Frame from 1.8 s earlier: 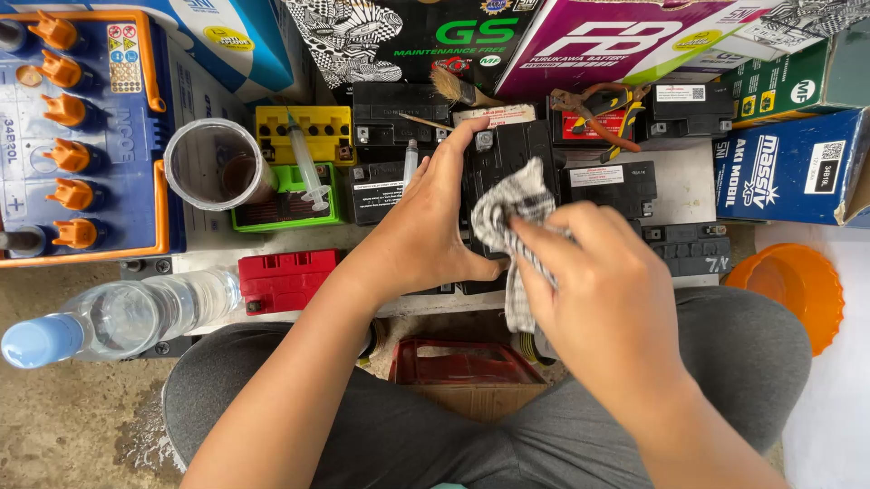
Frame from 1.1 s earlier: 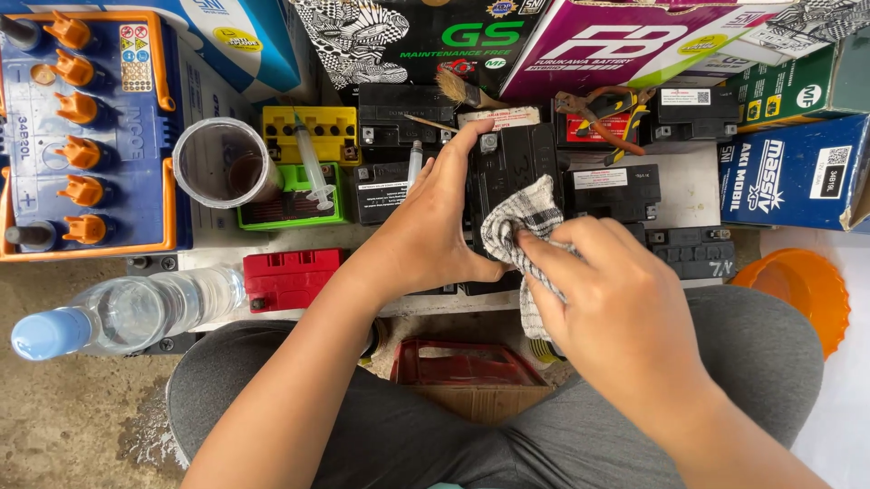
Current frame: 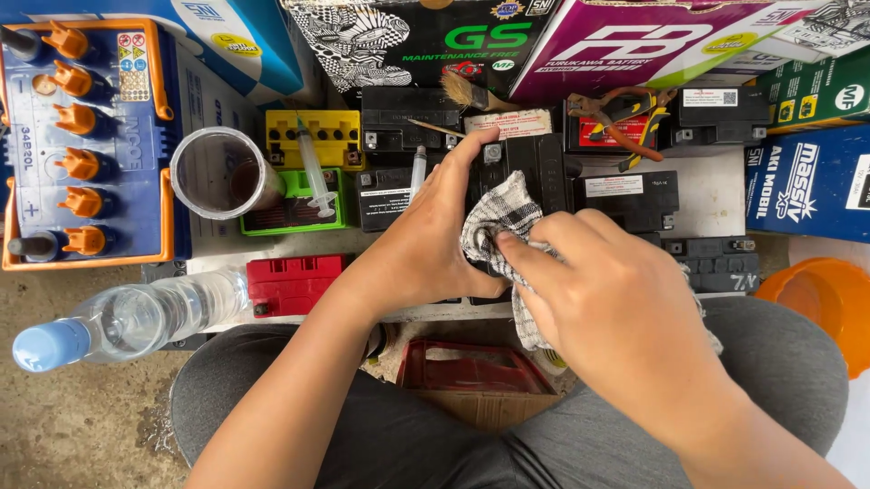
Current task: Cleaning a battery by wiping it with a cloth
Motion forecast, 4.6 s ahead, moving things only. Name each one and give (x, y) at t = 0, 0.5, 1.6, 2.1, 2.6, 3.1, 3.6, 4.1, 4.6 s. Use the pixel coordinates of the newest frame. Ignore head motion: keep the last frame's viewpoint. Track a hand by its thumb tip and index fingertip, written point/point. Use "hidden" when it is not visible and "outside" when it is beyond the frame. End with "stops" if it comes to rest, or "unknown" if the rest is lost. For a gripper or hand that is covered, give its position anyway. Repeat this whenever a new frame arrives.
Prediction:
black and white checkered cloth: (506, 239) (508, 249) (521, 256) (531, 195) (591, 224) (560, 259) (548, 260) (540, 240) (538, 211)
left hand: (495, 287)/(494, 132) (505, 287)/(492, 133) (507, 289)/(493, 127) (515, 286)/(499, 131) (518, 286)/(500, 130) (513, 285)/(496, 130) (506, 289)/(496, 130) (514, 287)/(497, 129) (519, 284)/(505, 126)
right hand: (533, 274)/(509, 240) (528, 277)/(503, 252) (541, 275)/(515, 257) (539, 212)/(529, 185) (589, 217)/(593, 183) (559, 275)/(542, 251) (538, 281)/(528, 253) (545, 257)/(533, 233) (530, 203)/(536, 177)

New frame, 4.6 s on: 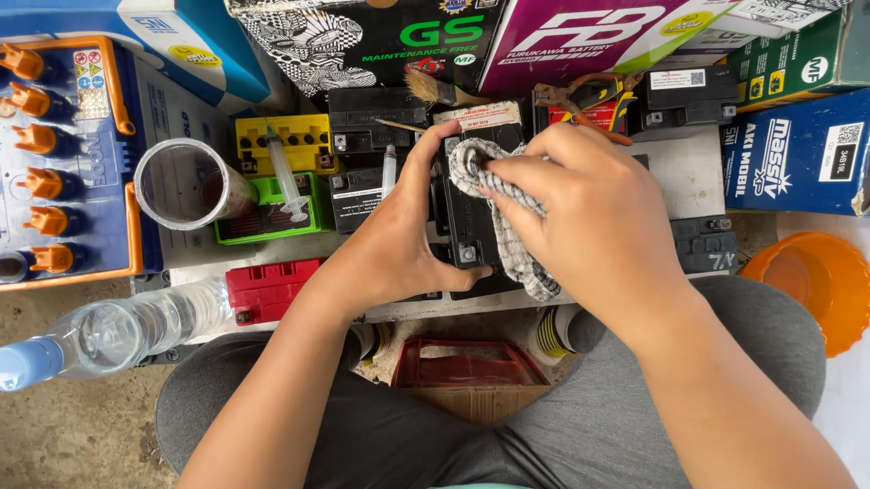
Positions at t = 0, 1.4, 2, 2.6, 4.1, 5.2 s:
black and white checkered cloth: (500, 201) (495, 169) (500, 213) (519, 303) (434, 220) (453, 285)
left hand: (486, 275)/(459, 119) (492, 284)/(461, 127) (481, 281)/(456, 125) (487, 284)/(435, 124) (435, 252)/(446, 180) (453, 281)/(460, 234)
right hand: (492, 193)/(495, 167) (491, 160)/(499, 148) (492, 201)/(499, 184) (505, 311)/(494, 289) (487, 295)/(492, 111) (495, 287)/(476, 126)

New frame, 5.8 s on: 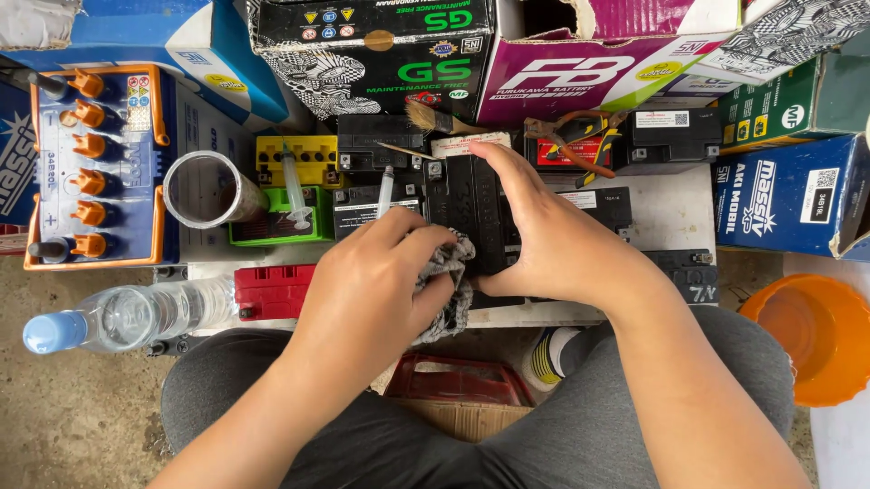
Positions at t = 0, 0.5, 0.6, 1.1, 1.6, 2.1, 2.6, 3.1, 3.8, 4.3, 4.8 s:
black and white checkered cloth: (442, 278) (446, 271) (446, 276) (453, 245) (448, 229) (461, 264) (468, 265) (453, 225) (448, 224) (428, 242) (441, 276)
left hand: (442, 273)/(449, 241) (448, 263)/(451, 234) (447, 274)/(453, 244) (452, 225)/(453, 202) (455, 196)/(452, 171) (461, 260)/(461, 231) (454, 267)/(449, 267) (449, 195)/(448, 165) (448, 190)/(446, 161) (430, 210)/(424, 177) (435, 272)/(434, 239)

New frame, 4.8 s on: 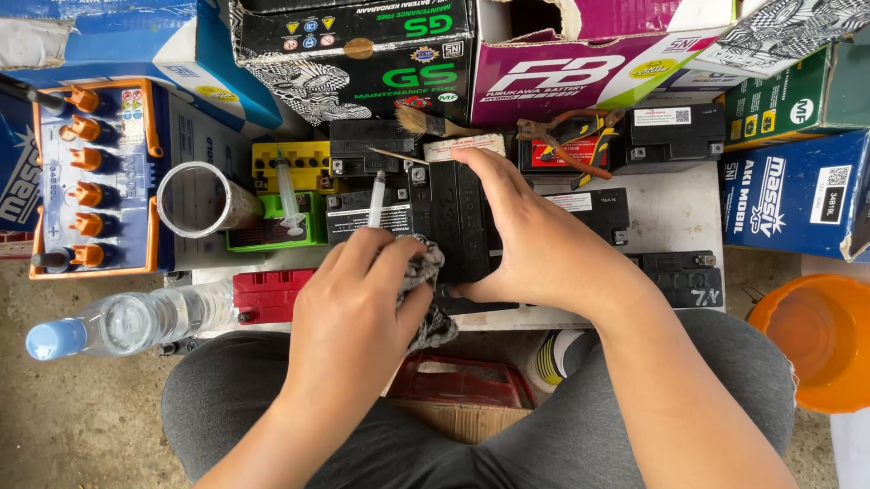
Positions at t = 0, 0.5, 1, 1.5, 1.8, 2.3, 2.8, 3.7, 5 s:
black and white checkered cloth: (424, 285) (426, 268) (435, 252) (446, 239) (455, 269) (446, 246) (439, 253) (442, 244) (438, 274)
left hand: (419, 281)/(417, 248) (422, 258)/(417, 227) (435, 208)/(435, 182) (443, 209)/(429, 191) (441, 267)/(437, 274) (439, 212)/(431, 194) (439, 221)/(432, 192) (440, 191)/(439, 173) (430, 263)/(428, 244)

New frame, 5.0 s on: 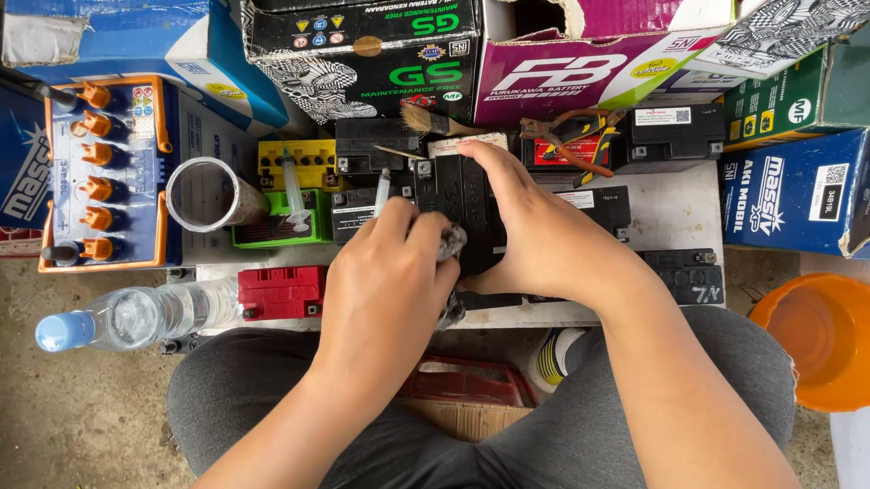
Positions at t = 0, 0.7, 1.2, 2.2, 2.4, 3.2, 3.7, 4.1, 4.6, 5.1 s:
black and white checkered cloth: (447, 265) (446, 232) (451, 263) (460, 251) (448, 231) (451, 252) (452, 249) (453, 251) (452, 243) (459, 255)
left hand: (439, 254)/(437, 235) (440, 184)/(433, 164) (444, 249)/(443, 225) (452, 235)/(443, 223) (444, 180)/(433, 167) (447, 220)/(441, 202) (441, 226)/(430, 218) (452, 227)/(446, 203) (447, 211)/(434, 194) (453, 241)/(448, 224)

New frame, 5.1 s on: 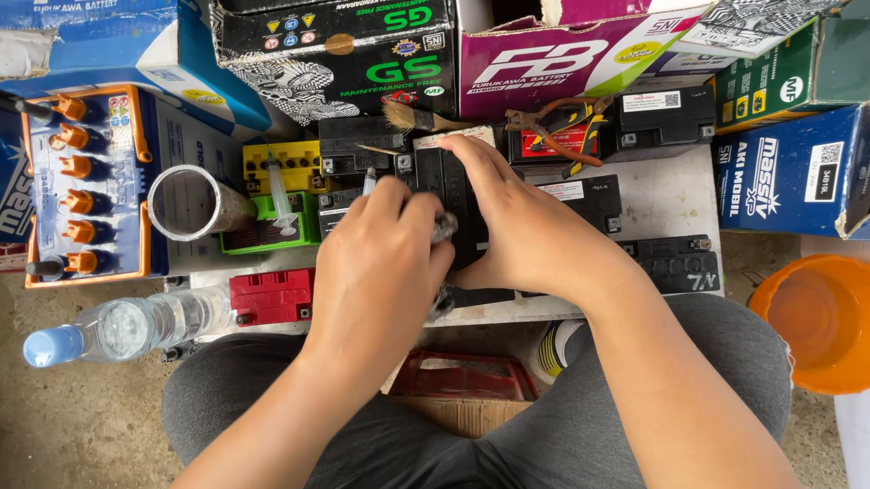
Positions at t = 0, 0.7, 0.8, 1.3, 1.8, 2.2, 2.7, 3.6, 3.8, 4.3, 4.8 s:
black and white checkered cloth: (440, 255) (436, 273) (436, 274) (428, 227) (435, 278) (424, 229) (430, 281) (406, 289) (404, 282) (401, 268) (385, 246)
left hand: (434, 241)/(427, 224) (424, 268)/(423, 249) (426, 267)/(424, 251) (418, 177)/(407, 162) (432, 259)/(429, 237) (420, 173)/(413, 157) (426, 268)/(424, 241) (400, 272)/(405, 241) (400, 258)/(402, 226) (394, 240)/(399, 208) (381, 214)/(387, 192)
right hand: (462, 282)/(432, 148) (456, 278)/(430, 149) (456, 279)/(429, 150) (454, 281)/(438, 150) (462, 280)/(430, 150) (454, 281)/(441, 145) (453, 280)/(429, 156) (443, 285)/(430, 150) (448, 283)/(425, 149) (449, 286)/(430, 147) (445, 293)/(431, 142)

